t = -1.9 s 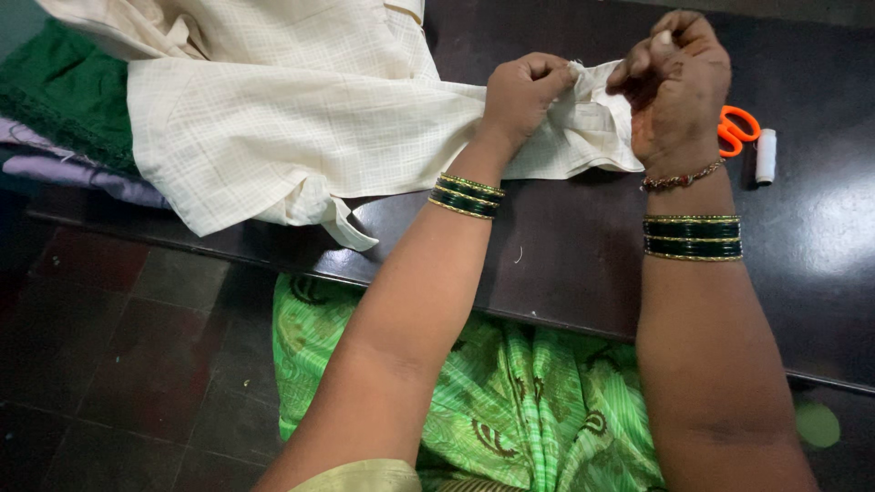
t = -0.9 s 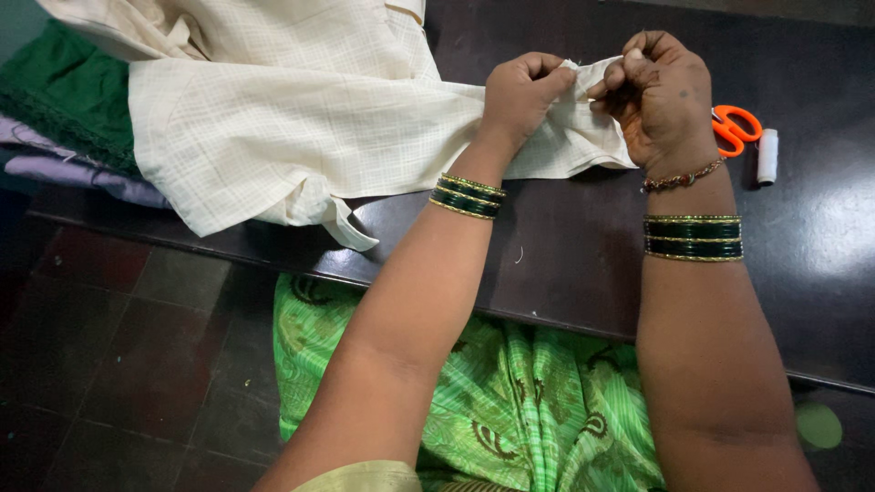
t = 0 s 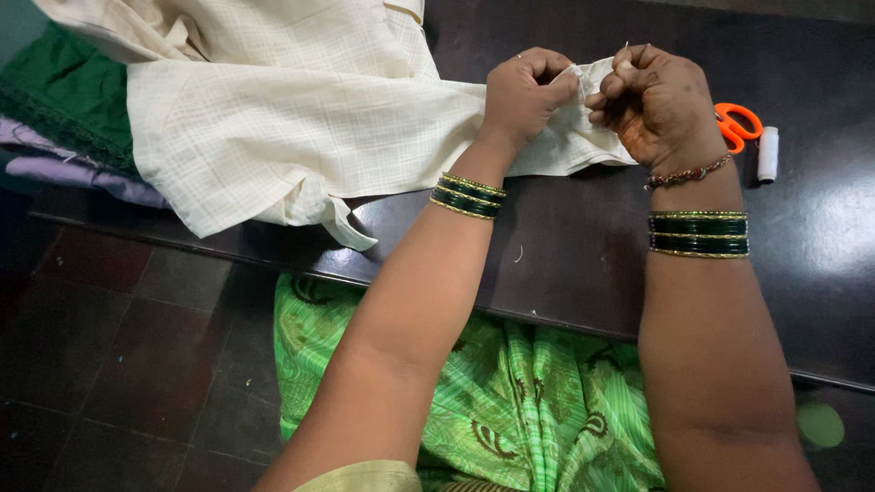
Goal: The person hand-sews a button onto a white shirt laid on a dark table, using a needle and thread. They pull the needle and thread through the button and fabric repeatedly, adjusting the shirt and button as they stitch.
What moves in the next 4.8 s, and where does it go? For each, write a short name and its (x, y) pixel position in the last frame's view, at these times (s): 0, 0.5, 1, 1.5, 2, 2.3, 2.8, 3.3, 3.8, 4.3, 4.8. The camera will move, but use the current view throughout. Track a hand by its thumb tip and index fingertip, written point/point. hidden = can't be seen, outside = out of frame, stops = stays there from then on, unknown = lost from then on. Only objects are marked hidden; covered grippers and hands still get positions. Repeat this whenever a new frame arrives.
threaded sewing needle: (628, 49) (619, 57) (617, 59) (639, 37) (609, 41) (602, 47) (602, 53) (606, 46) (607, 43) (579, 86) (579, 83)
right hand: (625, 52)/(616, 60) (626, 68)/(618, 72) (624, 68)/(614, 74) (633, 50)/(630, 47) (615, 61)/(599, 57) (605, 77)/(589, 65) (587, 66)/(588, 67) (616, 59)/(605, 53) (623, 55)/(618, 47) (584, 90)/(585, 87) (584, 87)/(583, 86)

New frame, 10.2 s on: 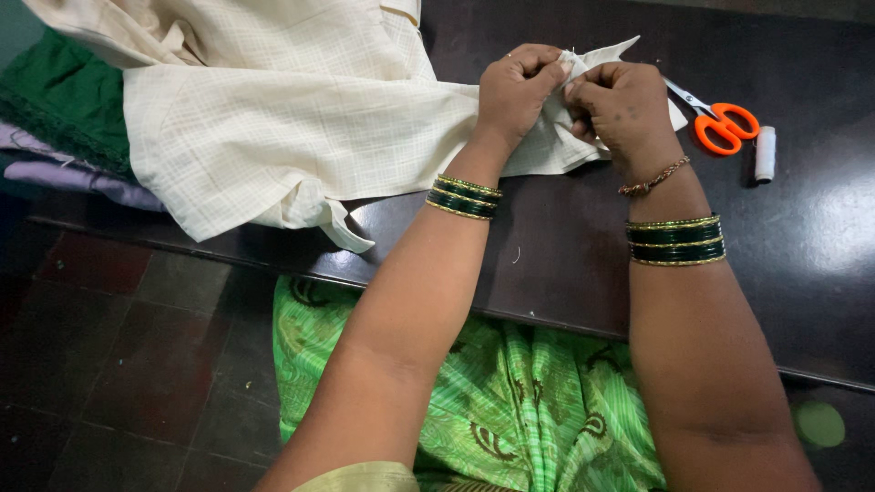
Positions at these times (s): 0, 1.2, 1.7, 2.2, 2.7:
threaded sewing needle: (569, 78) (575, 53) (575, 53) (586, 59) (585, 65)
left hand: (564, 66)/(564, 66) (565, 69)/(567, 65) (563, 67)/(564, 63) (570, 76)/(573, 72) (575, 82)/(577, 81)
right hand: (569, 89)/(567, 93) (572, 82)/(571, 93) (579, 76)/(581, 82) (596, 61)/(592, 65) (590, 66)/(589, 70)

